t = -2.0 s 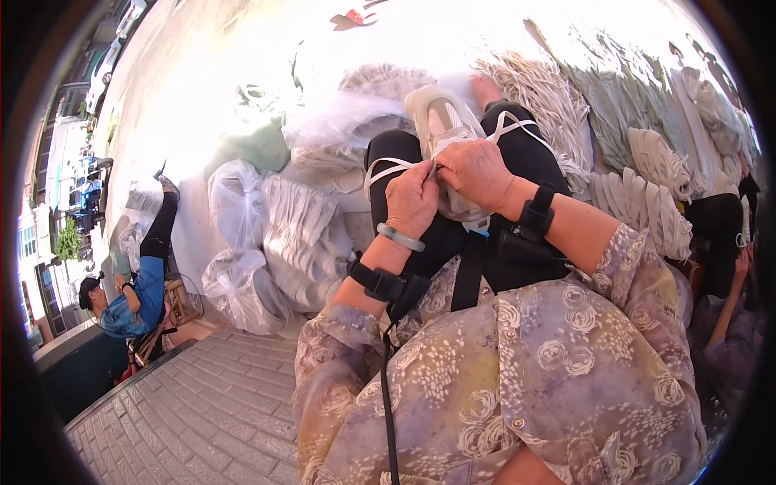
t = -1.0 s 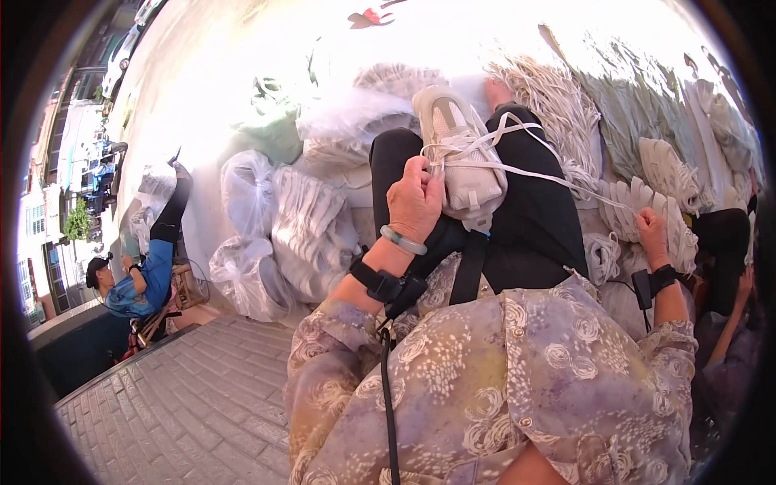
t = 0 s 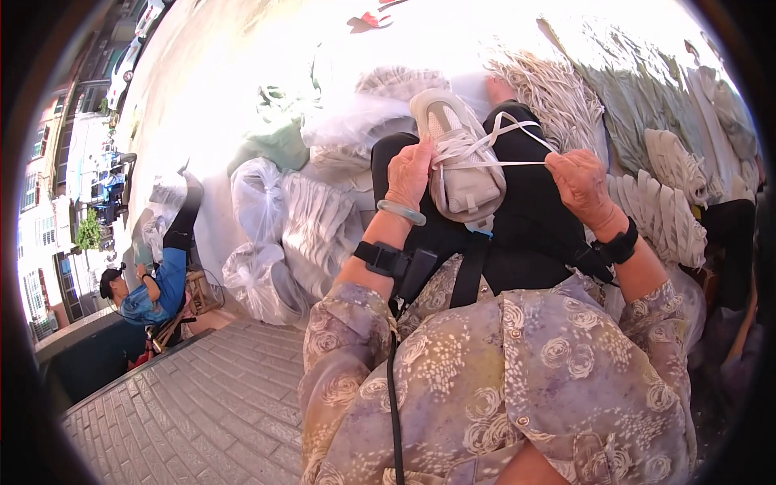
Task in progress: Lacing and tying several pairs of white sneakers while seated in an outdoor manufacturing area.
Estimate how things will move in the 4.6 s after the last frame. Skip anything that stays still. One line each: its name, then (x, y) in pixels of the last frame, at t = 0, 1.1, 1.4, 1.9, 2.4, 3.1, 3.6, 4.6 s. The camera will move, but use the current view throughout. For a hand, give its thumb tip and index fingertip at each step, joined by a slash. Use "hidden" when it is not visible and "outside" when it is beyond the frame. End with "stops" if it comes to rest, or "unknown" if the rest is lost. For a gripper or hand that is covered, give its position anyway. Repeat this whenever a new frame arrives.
left hand: (424, 136)/(435, 159) (437, 181)/(423, 167) (441, 180)/(434, 168) (471, 159)/(469, 153) (585, 168)/(555, 200) (437, 168)/(430, 149) (482, 196)/(482, 200) (450, 178)/(447, 171)
right hand: (555, 169)/(553, 167) (526, 169)/(520, 165) (527, 185)/(536, 173) (512, 179)/(519, 174) (619, 192)/(617, 177) (499, 192)/(502, 190) (493, 207)/(503, 204) (479, 174)/(483, 162)

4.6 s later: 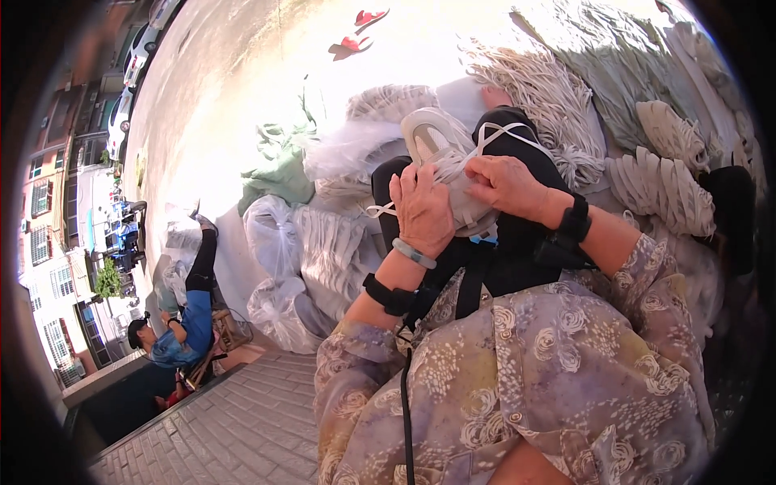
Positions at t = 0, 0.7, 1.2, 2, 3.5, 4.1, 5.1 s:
left hand: (446, 198)/(442, 192) (445, 194)/(447, 187) (450, 197)/(451, 187) (457, 184)/(459, 170) (402, 174)/(392, 180) (425, 172)/(418, 174) (436, 189)/(434, 185)
right hand: (473, 190)/(475, 177) (472, 188)/(473, 180) (475, 190)/(478, 181) (465, 177)/(467, 175) (583, 155)/(583, 151) (553, 171)/(547, 169) (485, 189)/(490, 185)

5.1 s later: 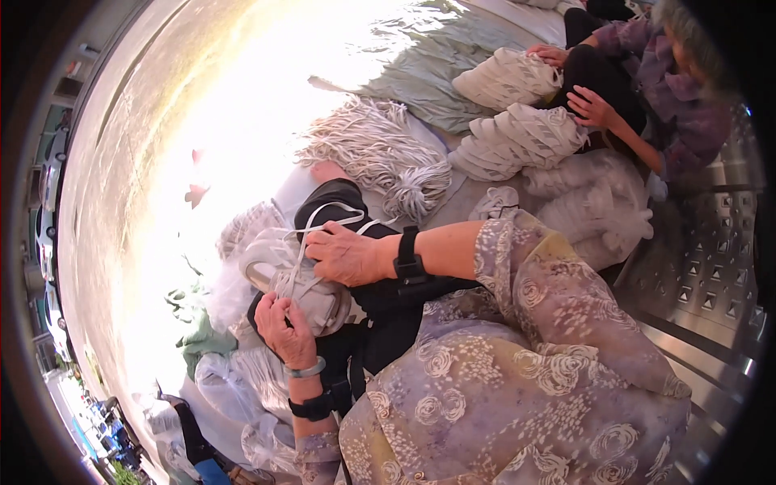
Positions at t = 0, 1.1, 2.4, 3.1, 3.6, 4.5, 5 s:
white sneaker upper: (295, 281) (301, 276) (305, 279) (312, 269) stops
white flat shoelace: (291, 267) (303, 259) (308, 275) (305, 271) (301, 274) (303, 272) (301, 285)
left hand: (291, 305)/(288, 303) (314, 276)/(306, 274) (285, 441)/(283, 443) (317, 301)/(301, 294) (319, 301)/(302, 305) (301, 293)/(300, 299) (304, 361)/(304, 366)
right hand: (331, 278)/(334, 271) (325, 274)/(320, 263) (339, 272)/(317, 260) (321, 254)/(324, 250) (314, 256)/(317, 249) (319, 271)/(323, 258) (326, 274)/(314, 261)

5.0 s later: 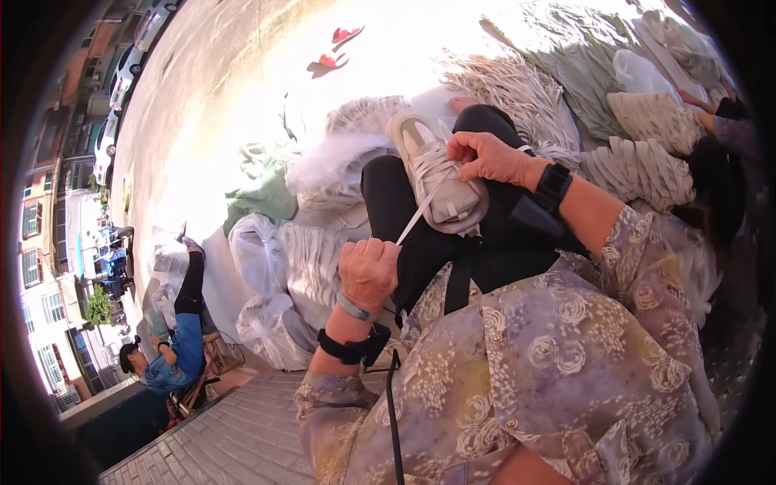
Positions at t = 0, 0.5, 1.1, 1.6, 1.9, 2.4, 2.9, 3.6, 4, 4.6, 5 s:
white flat shoelace: (434, 173) (418, 181) (418, 167) (449, 161) (453, 159) (451, 159) (434, 159) stops
left hand: (393, 248)/(391, 252) (389, 194)/(393, 187) (375, 191)/(380, 183) (399, 198)/(395, 188) (428, 189)/(421, 176) (436, 196)/(422, 175) (434, 193)/(425, 172) (431, 187)/(431, 180) stops
right hand: (458, 178)/(453, 161) (406, 161)/(421, 174) (411, 151)/(417, 166) (571, 4)/(550, 5) (655, 36)/(641, 30) (501, 117)/(490, 117) (454, 180)/(455, 178) (456, 171)/(449, 164) (457, 174)/(446, 168) (454, 168)/(449, 165) (451, 174)/(452, 170)

